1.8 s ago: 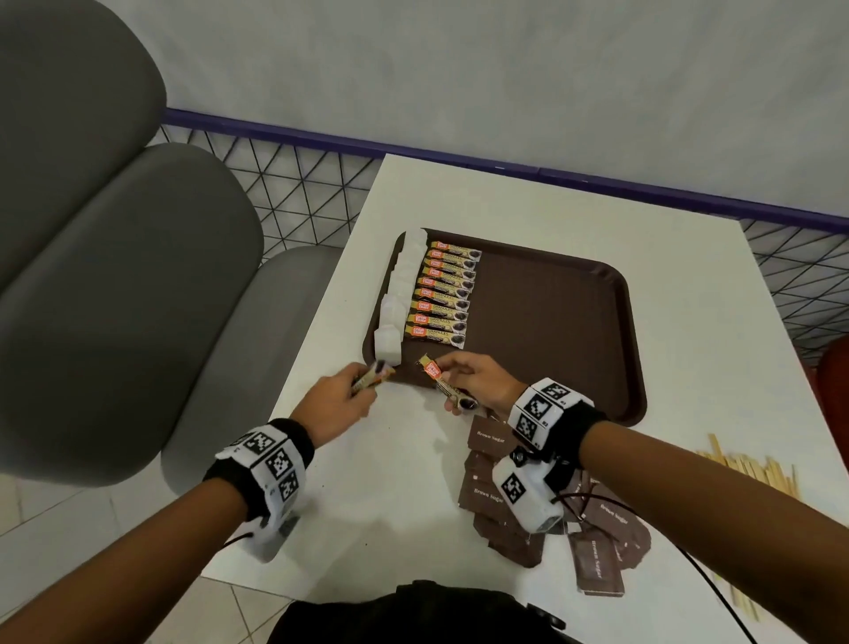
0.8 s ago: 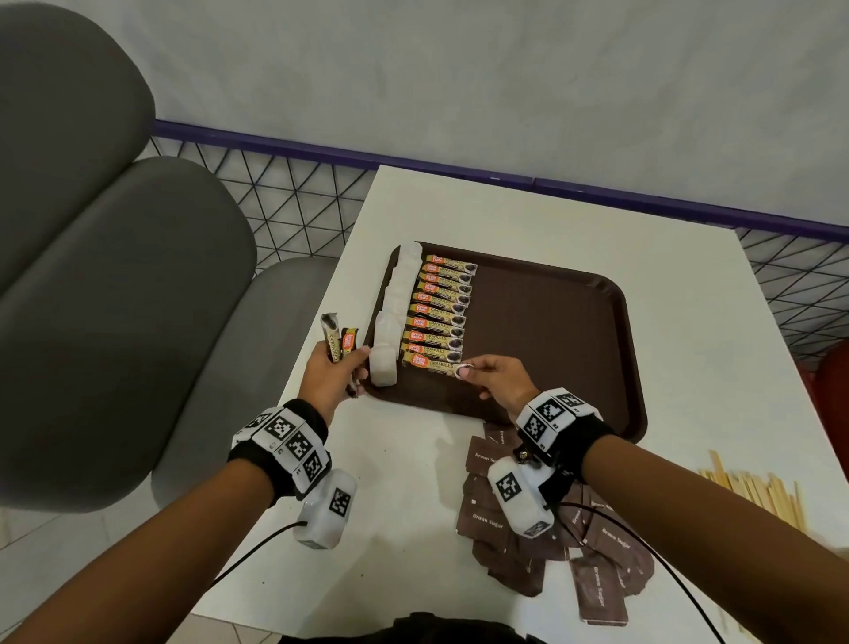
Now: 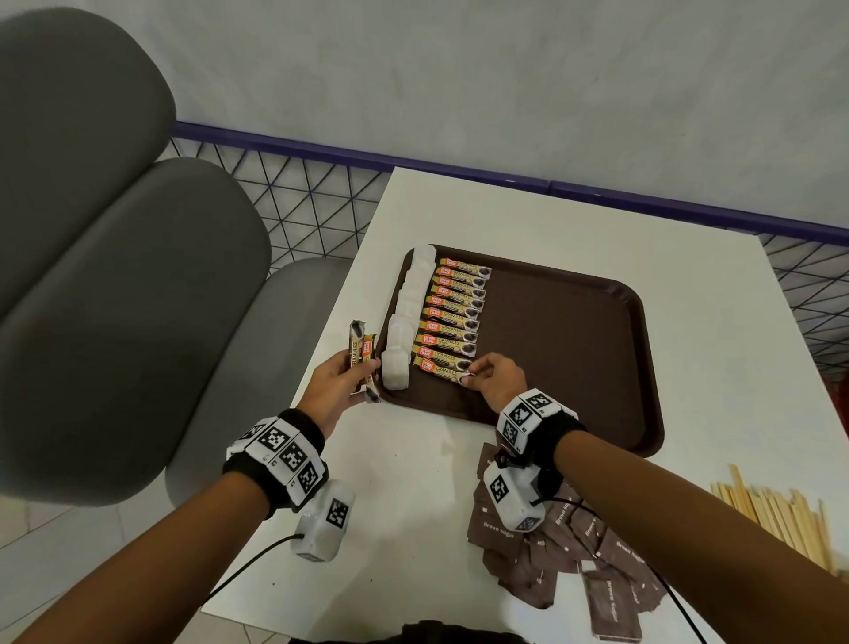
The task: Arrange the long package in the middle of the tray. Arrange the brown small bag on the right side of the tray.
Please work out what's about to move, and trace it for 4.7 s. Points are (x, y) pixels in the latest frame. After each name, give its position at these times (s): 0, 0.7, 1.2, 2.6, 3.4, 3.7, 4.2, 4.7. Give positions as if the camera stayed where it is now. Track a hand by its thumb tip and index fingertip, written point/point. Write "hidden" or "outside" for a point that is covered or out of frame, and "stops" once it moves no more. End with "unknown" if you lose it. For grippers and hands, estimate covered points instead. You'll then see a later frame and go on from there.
yellow coffee stick sachet: (369, 359) (397, 366) (446, 373) (439, 369) stops
yellow coffee stick sachet: hidden hidden (361, 396) (446, 386) (438, 383) stops
yellow coffee stick sachet: (357, 347) (364, 348) (359, 365) (396, 373) (456, 346) (461, 385) (440, 395) (443, 402)
left hand: (375, 360)/(378, 354) (407, 359)/(400, 356) (376, 346)/(378, 360) (384, 359)/(374, 355) (415, 370)/(418, 355) (416, 377)/(418, 369) (417, 387)/(424, 378) (450, 427)/(463, 425)
right hand: (462, 379)/(472, 373) (418, 386)/(424, 380) (472, 378)/(469, 374) (467, 371)/(471, 376) (445, 363)/(458, 363) (449, 392)/(452, 374) (439, 394)/(445, 379) (572, 427)/(571, 417)

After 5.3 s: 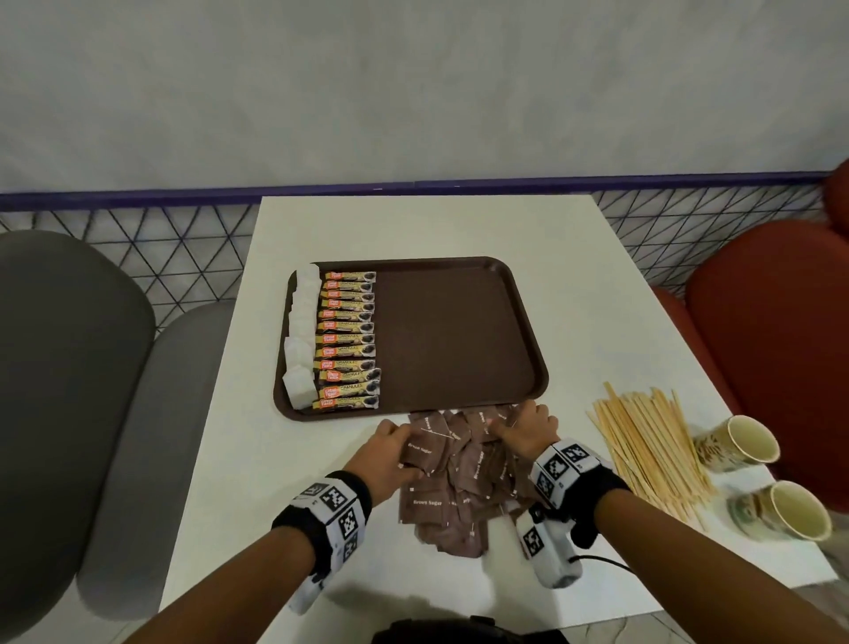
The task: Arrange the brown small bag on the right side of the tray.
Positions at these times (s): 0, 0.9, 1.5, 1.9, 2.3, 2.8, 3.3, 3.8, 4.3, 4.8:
bunch of brown sugar packets: (451, 438) (429, 437) (429, 417) (442, 422) (443, 414) (411, 401) (379, 381) (370, 380) (345, 363) (300, 359)
brown sugar packet: hidden hidden hidden hidden hidden hidden hidden (398, 361) (396, 314) (395, 266)
left hand: (420, 470)/(421, 426) (425, 459)/(423, 428) (409, 468)/(402, 448) (405, 468)/(413, 461) (383, 412)/(381, 399) (405, 358)/(438, 372) (393, 366)/(401, 357) (388, 362)/(383, 347) (350, 338)/(350, 327) (306, 330)/(310, 323)
right hand: (489, 420)/(520, 412) (416, 453)/(436, 413) (434, 445)/(436, 399) (456, 442)/(454, 403) (461, 435)/(459, 398) (411, 411)/(415, 366) (400, 370)/(405, 337) (409, 362)/(415, 354) (401, 321)/(402, 313) (406, 268)/(411, 268)

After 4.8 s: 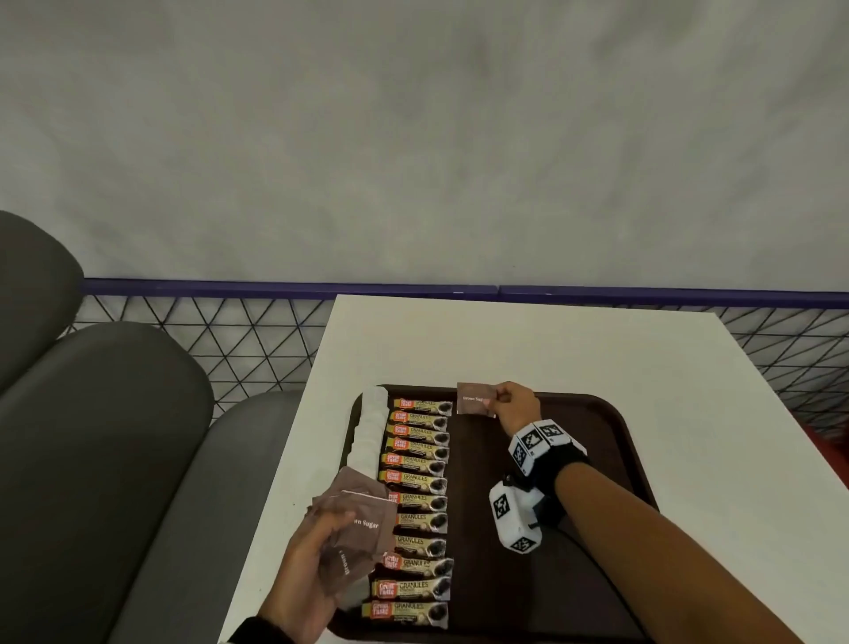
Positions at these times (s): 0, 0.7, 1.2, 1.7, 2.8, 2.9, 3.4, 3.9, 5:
bunch of brown sugar packets: (353, 528) (376, 507) (379, 504) (379, 507) (364, 500) (366, 501) (385, 497) (390, 501) (381, 494)
brown sugar packet: hidden (395, 500) (417, 486) (469, 433) (472, 410) (473, 411) (473, 403) stops
brown sugar packet: hidden hidden hidden hidden hidden hidden (411, 494) (439, 468) (471, 418)
left hand: (367, 519)/(372, 494) (384, 508)/(385, 477) (405, 496)/(392, 461) (387, 493)/(392, 470) (375, 490)/(376, 465) (381, 490)/(378, 465) (407, 486)/(409, 471) (399, 487)/(404, 471) (392, 490)/(391, 461)
right hand: (489, 403)/(495, 402) (482, 397)/(499, 392) (438, 467)/(437, 461) (478, 438)/(479, 432) (485, 407)/(498, 397) (482, 406)/(497, 393) (415, 489)/(428, 482) (451, 468)/(461, 460) (482, 415)/(492, 402)

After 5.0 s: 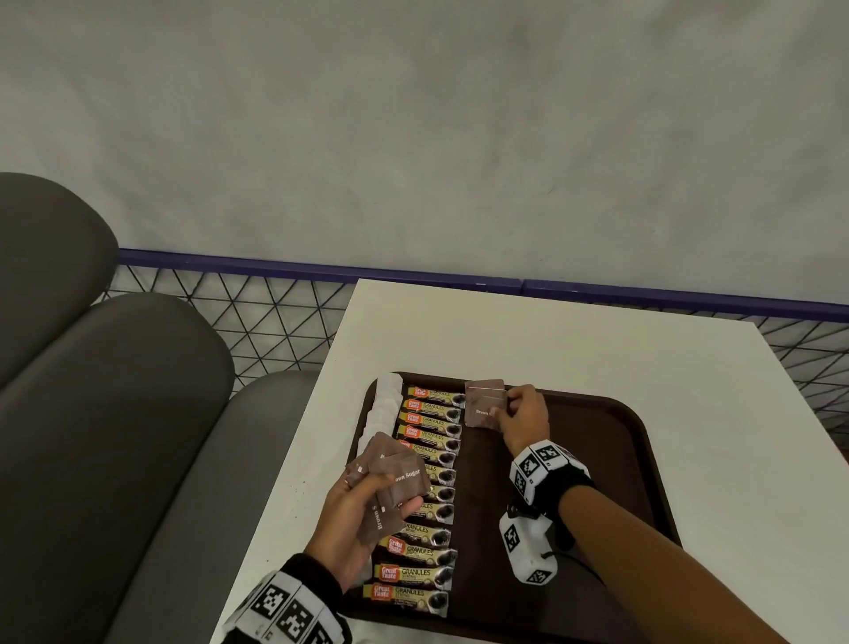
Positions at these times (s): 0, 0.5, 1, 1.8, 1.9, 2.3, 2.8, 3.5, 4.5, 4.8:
bunch of brown sugar packets: (389, 481) (404, 478) (393, 491) (389, 482) (389, 482) (408, 480) (420, 495) (388, 497) (413, 494) (413, 512)
brown sugar packet: (406, 475) (429, 472) (458, 455) (484, 422) (485, 422) (486, 424) (487, 417) (487, 417) hidden hidden
brown sugar packet: hidden hidden hidden (403, 465) (403, 465) (427, 470) (450, 466) (485, 432) stops
left hand: (400, 477)/(401, 449) (415, 472)/(410, 444) (405, 474)/(411, 461) (399, 475)/(397, 453) (400, 474)/(400, 453) (412, 470)/(415, 450) (428, 477)/(432, 457) (391, 472)/(406, 460) (418, 471)/(415, 452) (425, 473)/(424, 457)
right hand: (496, 410)/(508, 398) (456, 434)/(460, 434) (469, 458)/(471, 455) (496, 428)/(505, 424) (497, 428)/(507, 424) (488, 425)/(498, 421) (451, 477)/(461, 475) (491, 436)/(500, 432) (456, 443)/(460, 444) (437, 472)/(439, 467)

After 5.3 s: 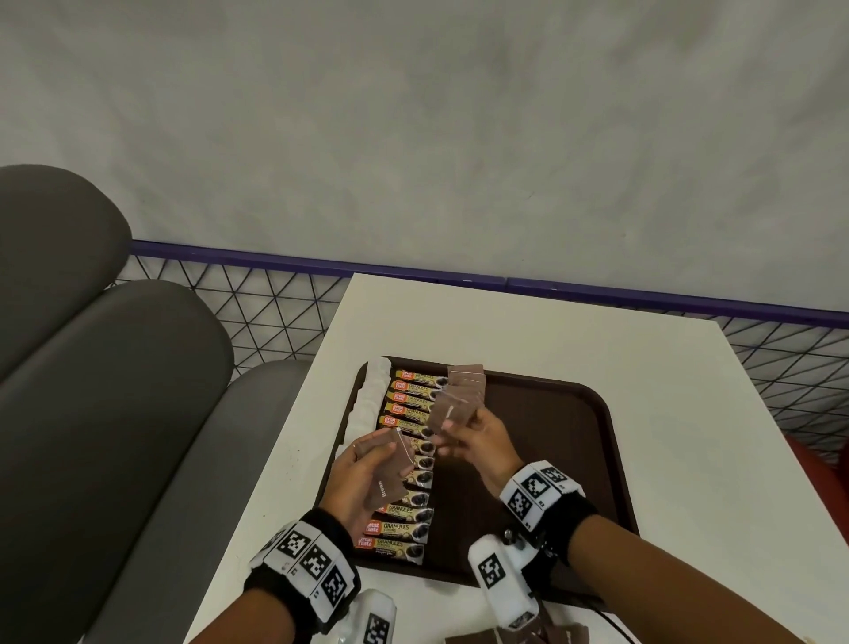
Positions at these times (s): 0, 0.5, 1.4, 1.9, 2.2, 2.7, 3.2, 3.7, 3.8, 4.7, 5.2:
bunch of brown sugar packets: (385, 467) (372, 471) (387, 474) (387, 498) (389, 495) hidden hidden hidden hidden hidden hidden
brown sugar packet: hidden hidden (400, 450) (417, 446) (433, 427) (458, 432) (459, 430) (463, 429) (463, 429) hidden hidden
brown sugar packet: hidden hidden hidden hidden hidden (379, 471) (368, 466) (390, 463) (397, 469) (463, 443) (461, 438)
left hand: (394, 444)/(393, 429) (378, 457)/(385, 436) (399, 444)/(405, 432) (412, 452)/(413, 448) (404, 466)/(403, 443) (369, 443)/(365, 429) (374, 456)/(377, 441) (388, 449)/(389, 435) (397, 453)/(395, 442) (411, 472)/(409, 459) (411, 482)/(413, 470)
right hand: (443, 423)/(444, 406) (476, 423)/(475, 415) (423, 439)/(424, 437) (420, 440)/(429, 428) (435, 443)/(438, 433) (468, 437)/(474, 429) (472, 432)/(484, 418) (434, 435)/(428, 448) (426, 438)/(416, 446) (469, 444)/(474, 441) (471, 441)/(481, 436)

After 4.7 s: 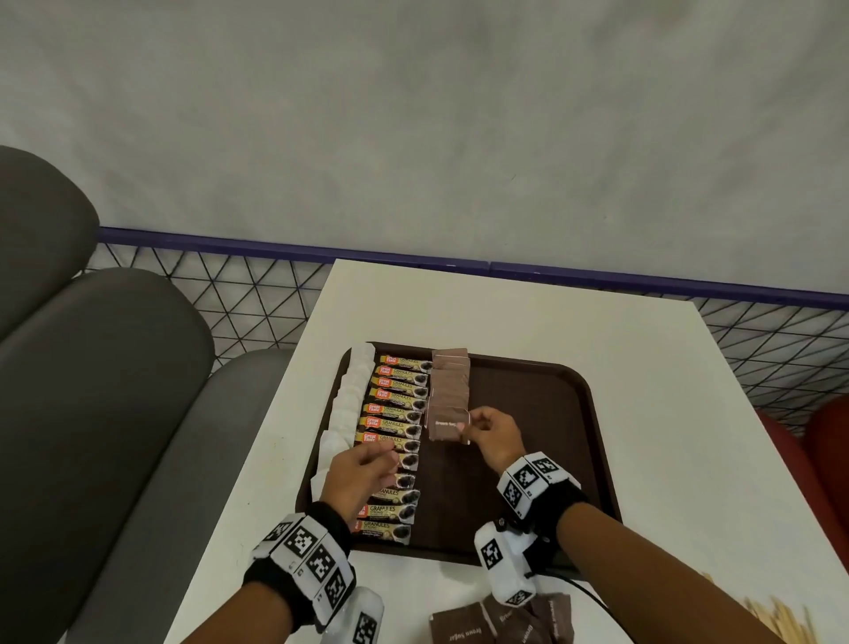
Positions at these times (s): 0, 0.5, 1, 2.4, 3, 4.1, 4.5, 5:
stack of brown sugar packets: hidden hidden (475, 633) (466, 643) (448, 641) (456, 557) (437, 554) (411, 535)
left hand: (396, 454)/(394, 442) (397, 464)/(399, 453) (408, 538)/(415, 523) outside/(455, 635) (406, 604)/(411, 595) (435, 511)/(485, 528) (435, 528)/(471, 524) (418, 517)/(426, 495)
right hand: (455, 425)/(459, 423) (456, 423)/(466, 418) (486, 461)/(491, 447) outside/(448, 579) outside/(441, 595) (446, 557)/(441, 517) (432, 563)/(437, 497) (437, 516)/(444, 499)

